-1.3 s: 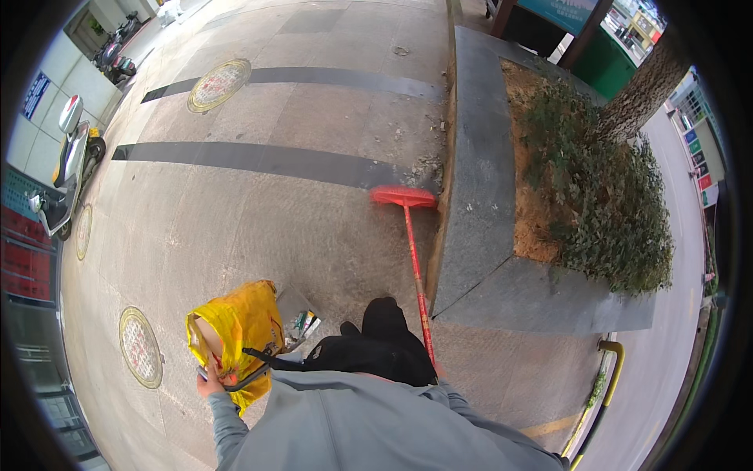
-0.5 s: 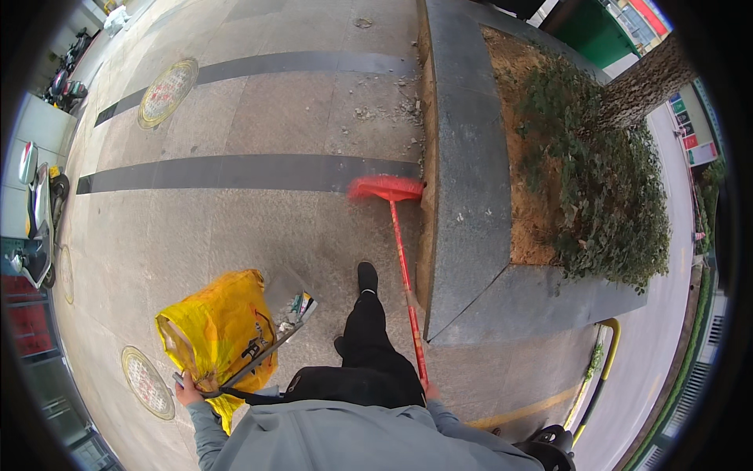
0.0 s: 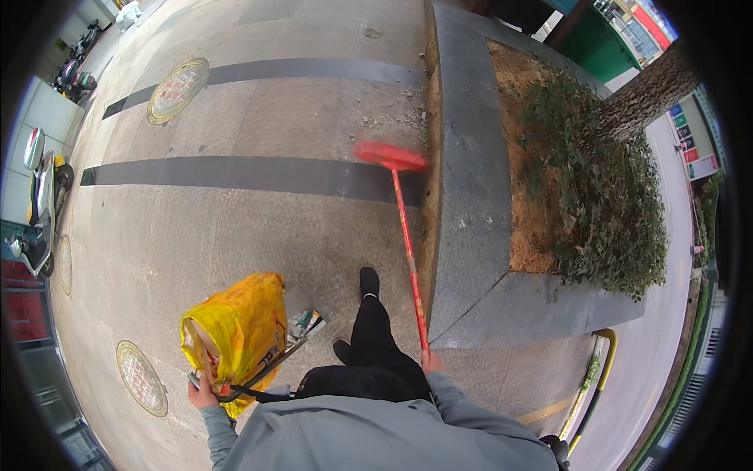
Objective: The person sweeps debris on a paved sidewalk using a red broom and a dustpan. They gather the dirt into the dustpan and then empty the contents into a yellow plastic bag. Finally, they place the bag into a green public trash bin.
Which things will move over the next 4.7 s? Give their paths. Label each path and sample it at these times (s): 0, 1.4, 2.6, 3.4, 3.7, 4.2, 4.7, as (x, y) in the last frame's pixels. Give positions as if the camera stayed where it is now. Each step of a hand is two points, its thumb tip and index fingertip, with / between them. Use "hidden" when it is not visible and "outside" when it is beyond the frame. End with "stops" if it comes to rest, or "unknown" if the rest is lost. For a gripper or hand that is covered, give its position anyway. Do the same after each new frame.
red broom: (401, 210) (393, 167) (361, 62) (293, 18) (317, 32) (364, 22) (321, 2)
yellow plastic bag: (235, 333) (211, 235) (222, 129) (237, 68) (233, 54) (248, 27) (262, 8)
gray long-handled dustpan: (301, 314) (280, 217) (269, 104) (274, 54) (266, 41) (280, 22) (301, 7)
left hand: (200, 374)/(201, 376) (174, 256)/(175, 261) (198, 139)/(197, 151) (221, 74)/(220, 80) (223, 57)/(220, 63) (233, 29)/(229, 34) (242, 6)/(239, 10)
right hand: (424, 348)/(424, 352) (435, 281)/(445, 291) (431, 60)/(440, 64) (334, 18)/(340, 19) (374, 28)/(381, 30) (406, 21)/(416, 25) (358, 6)/(363, 10)

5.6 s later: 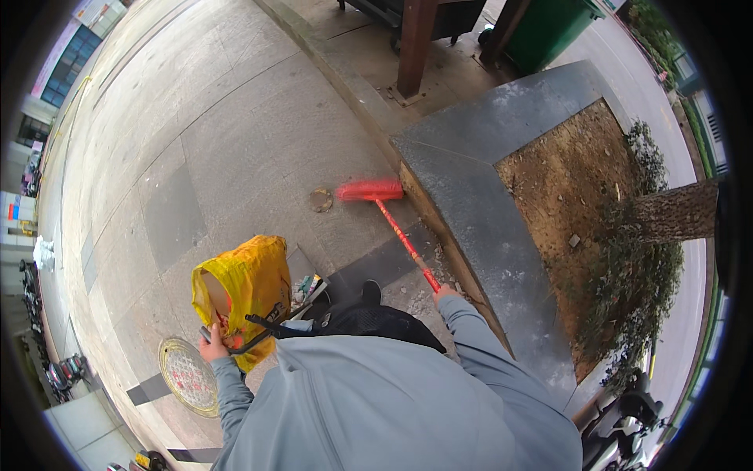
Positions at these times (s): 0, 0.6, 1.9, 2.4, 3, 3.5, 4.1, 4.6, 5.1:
red broom: (392, 221) (412, 291) (457, 412) (489, 433) (472, 414) (446, 365) (425, 363) (425, 347) (416, 330)
yellow plastic bag: (244, 292) (263, 228) (371, 228) (414, 237) (429, 253) (440, 250) (437, 245) (442, 242) (445, 245)
gray long-handled dustpan: (305, 286) (326, 237) (380, 279) (429, 297) (428, 311) (429, 301) (421, 293) (428, 289) (429, 291)
gray rubble and dirt debris: (419, 271) (419, 271) (419, 271) (419, 271) (419, 271) (419, 271) (436, 304) (431, 301) (430, 297)
left hand: (213, 326)/(214, 328) (223, 244)/(221, 247) (328, 205)/(326, 193) (372, 218)/(366, 204) (403, 229)/(407, 213) (421, 238)/(423, 226) (426, 231)/(427, 218) (442, 221)/(432, 219) (447, 228)/(437, 223)
right hand: (433, 295)/(444, 292) (437, 396)/(444, 400) (385, 424)/(378, 424) (466, 431)/(462, 432) (407, 427)/(408, 428) (395, 368)/(394, 369) (359, 370)/(374, 377) (346, 364)/(367, 370) (324, 345)/(347, 353)

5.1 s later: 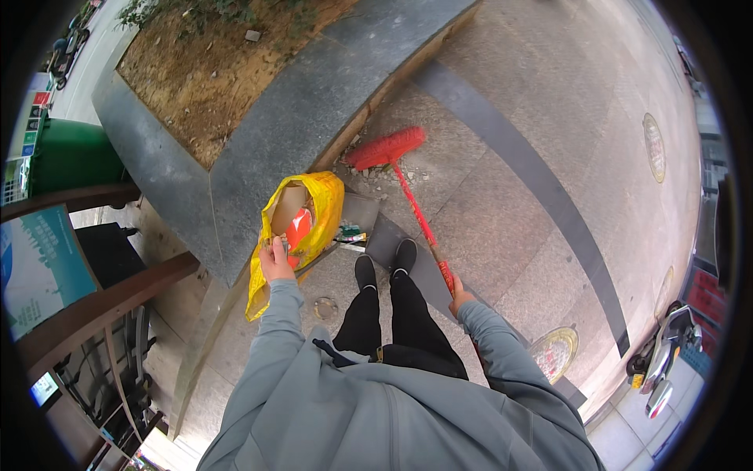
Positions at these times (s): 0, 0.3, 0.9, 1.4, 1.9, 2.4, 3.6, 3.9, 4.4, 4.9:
red broom: (412, 200) (391, 232) (402, 204) (382, 240) (389, 240) (447, 225) (417, 243) (369, 291) (379, 277) (382, 312)
yellow plastic bag: (296, 228) (295, 230) (295, 230) (298, 228) (300, 231) (323, 245) (301, 252) (290, 244) (301, 256) (304, 262)
gray long-handled dustpan: (355, 223) (349, 230) (350, 229) (353, 232) (354, 236) (370, 254) (351, 266) (339, 267) (347, 273) (346, 284)
gray rubble and dirt debris: (376, 173) (380, 192) (374, 197) (390, 193) (392, 199) (408, 209) (367, 241) (353, 265) (353, 268) hidden
left hand: (276, 240)/(278, 246) (277, 240)/(278, 244) (276, 239)/(279, 243) (273, 238)/(278, 242) (287, 239)/(286, 247) (309, 264)/(301, 264) (302, 268)/(282, 266) (303, 255)/(286, 255) (306, 260)/(288, 262) (299, 286)/(288, 274)
right hand: (452, 304)/(457, 274) (458, 341)/(460, 311) (453, 305)/(457, 274) (439, 337)/(440, 307) (429, 337)/(434, 306) (465, 318)/(471, 296) (414, 330)/(431, 304) (402, 392)/(410, 366) (391, 359)/(396, 336) (420, 402)/(413, 386)

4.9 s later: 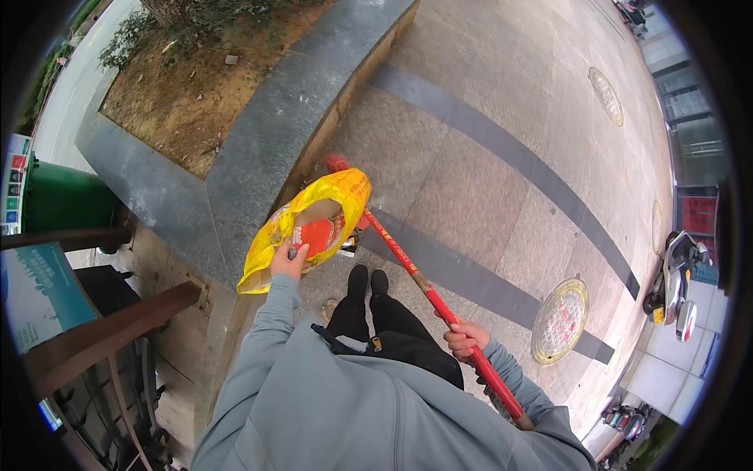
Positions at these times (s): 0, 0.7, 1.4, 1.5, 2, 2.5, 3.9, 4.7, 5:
red broom: (391, 243) (436, 221) (368, 226) (362, 226) (360, 217) (346, 227) (358, 254) (390, 227) (383, 234)
yellow plastic bag: (308, 225) (317, 273) (287, 284) (282, 293) (267, 304) (260, 298) (263, 323) (274, 309) (281, 295)
gray long-handled dustpan: (351, 239) (341, 257) (333, 273) (327, 279) (312, 295) (306, 284) (314, 300) hidden hidden
gray rubble and dirt debris: hidden hidden (336, 264) (330, 268) (319, 270) (309, 272) (316, 291) hidden hidden
left hand: (307, 248)/(294, 242) (313, 291)/(303, 293) (282, 311)/(274, 315) (278, 313)/(271, 318) (262, 319)/(258, 325) (252, 310)/(248, 316) (254, 343)/(249, 348) (273, 327)/(265, 328) (277, 306)/(268, 306)
right hand: (454, 327)/(442, 314) (453, 302)/(458, 278) (423, 305)/(422, 280) (409, 293)/(407, 269) (408, 289)/(406, 266) (395, 300)/(394, 275) (428, 315)/(424, 291) (435, 301)/(438, 280) (420, 311)/(423, 283)

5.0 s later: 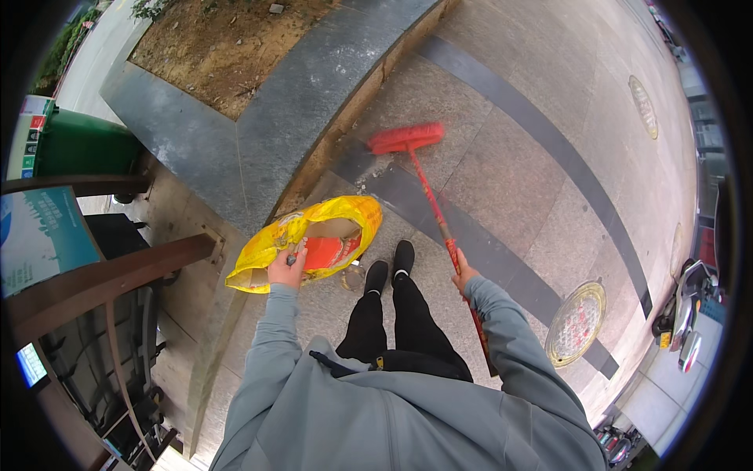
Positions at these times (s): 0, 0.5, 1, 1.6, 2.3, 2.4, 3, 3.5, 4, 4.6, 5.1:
red broom: (428, 192) (401, 232) (386, 255) (411, 238) (392, 219) (375, 242) (420, 222) (420, 248) (332, 321) (219, 422) (204, 443)
yellow plastic bag: (309, 243) (305, 241) (293, 249) (288, 257) (276, 270) (269, 269) (259, 316) (285, 407) (333, 460) outside outside
gray long-handled dustpan: hidden (358, 244) (346, 253) (338, 271) (328, 267) (325, 263) (308, 277) (296, 357) (313, 434) (311, 462) outside
gray rubble and dirt debris: hidden (363, 236) (351, 245) (342, 249) (331, 253) (330, 254) (309, 275) (293, 356) (311, 433) (309, 462) outside
left hand: (304, 254)/(293, 254) (293, 265)/(283, 266) (282, 258)/(275, 261) (277, 271)/(267, 269) (258, 288)/(251, 291) (257, 285)/(248, 287) (255, 346)/(254, 349) (291, 424)/(292, 425) (333, 460)/(336, 459) outside outside
right hand: (457, 281)/(464, 251) (468, 341)/(469, 310) (446, 345)/(443, 314) (439, 333)/(438, 322) (434, 318)/(440, 302) (433, 334)/(439, 317) (488, 306)/(492, 293) (446, 248)/(453, 250) (301, 307)/(304, 310) (208, 415)/(215, 418) (195, 437)/(197, 438)

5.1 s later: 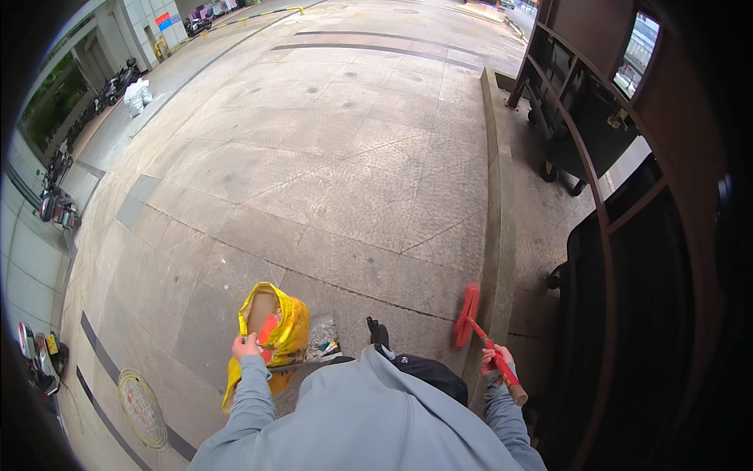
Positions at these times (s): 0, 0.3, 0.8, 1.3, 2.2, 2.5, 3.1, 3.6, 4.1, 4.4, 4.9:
red broom: (481, 334) (469, 299) (467, 193) (458, 125) hidden hidden hidden (484, 59) (464, 56) (467, 42) (469, 26)
yellow plastic bag: (268, 336) (287, 290) (309, 223) (329, 150) (358, 80) (371, 67) (385, 49) (393, 40) (408, 35) (414, 30) (426, 22)
gray long-handled dustpan: (321, 338) (332, 294) (348, 212) (355, 146) (380, 80) (389, 70) (401, 51) (408, 44) (425, 42) (431, 38) (441, 29)
gray rubble and dirt debris: (321, 334) (334, 288) (347, 208) (364, 143) (381, 79) (389, 69) (401, 53) (408, 44) (425, 42) (431, 38) (441, 28)
left hand: (254, 333)/(251, 338) (277, 288)/(274, 296) (307, 220)/(305, 231) (331, 143)/(326, 151) (359, 76)/(353, 82) (373, 64)/(369, 68) (387, 46)/(383, 50) (392, 37)/(388, 40) (399, 31)/(398, 31) (403, 25)/(402, 26) (418, 17)/(417, 18)
right hand: (496, 345)/(491, 352) (502, 295)/(492, 295) (506, 187)/(510, 186) (464, 118)/(468, 117) (447, 65)/(449, 66) (441, 61)/(443, 61) (452, 54)/(453, 54) (481, 61)/(480, 61) (469, 56)/(469, 56) (468, 42)/(468, 42) (472, 25)/(472, 25)

